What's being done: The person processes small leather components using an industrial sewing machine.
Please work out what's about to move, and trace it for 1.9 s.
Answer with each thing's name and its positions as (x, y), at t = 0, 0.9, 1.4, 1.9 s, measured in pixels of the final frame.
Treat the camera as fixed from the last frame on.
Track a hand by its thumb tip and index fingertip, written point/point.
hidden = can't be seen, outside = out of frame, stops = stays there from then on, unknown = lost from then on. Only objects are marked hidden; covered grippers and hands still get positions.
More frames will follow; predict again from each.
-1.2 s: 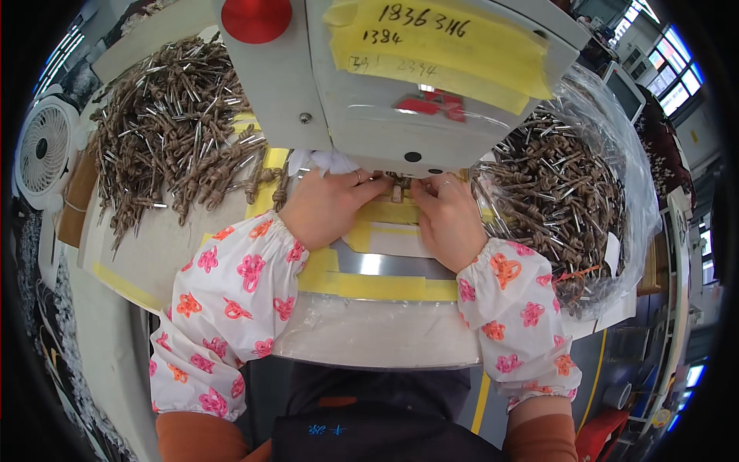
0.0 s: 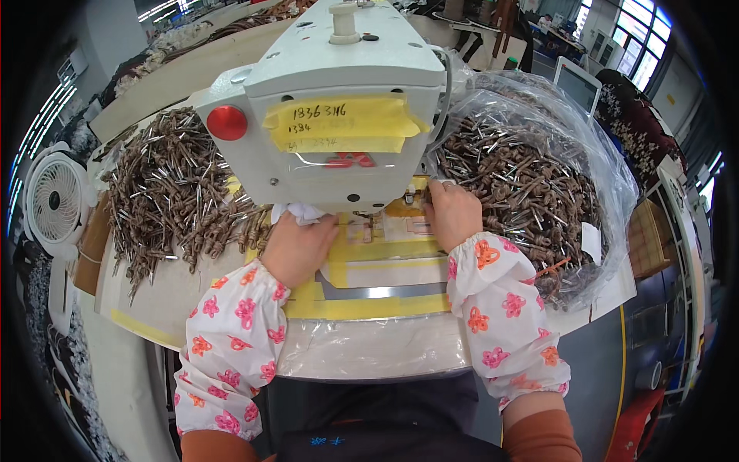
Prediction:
brown knotted leather cord with metal tips: hidden (372, 239) (370, 224) (373, 226)
left hand: (320, 234)/(330, 217) (354, 246)/(360, 234) (345, 236)/(359, 225) (343, 241)/(359, 229)
right hand: (433, 204)/(436, 191) (382, 247)/(379, 232) (382, 233)/(381, 222) (390, 232)/(383, 220)

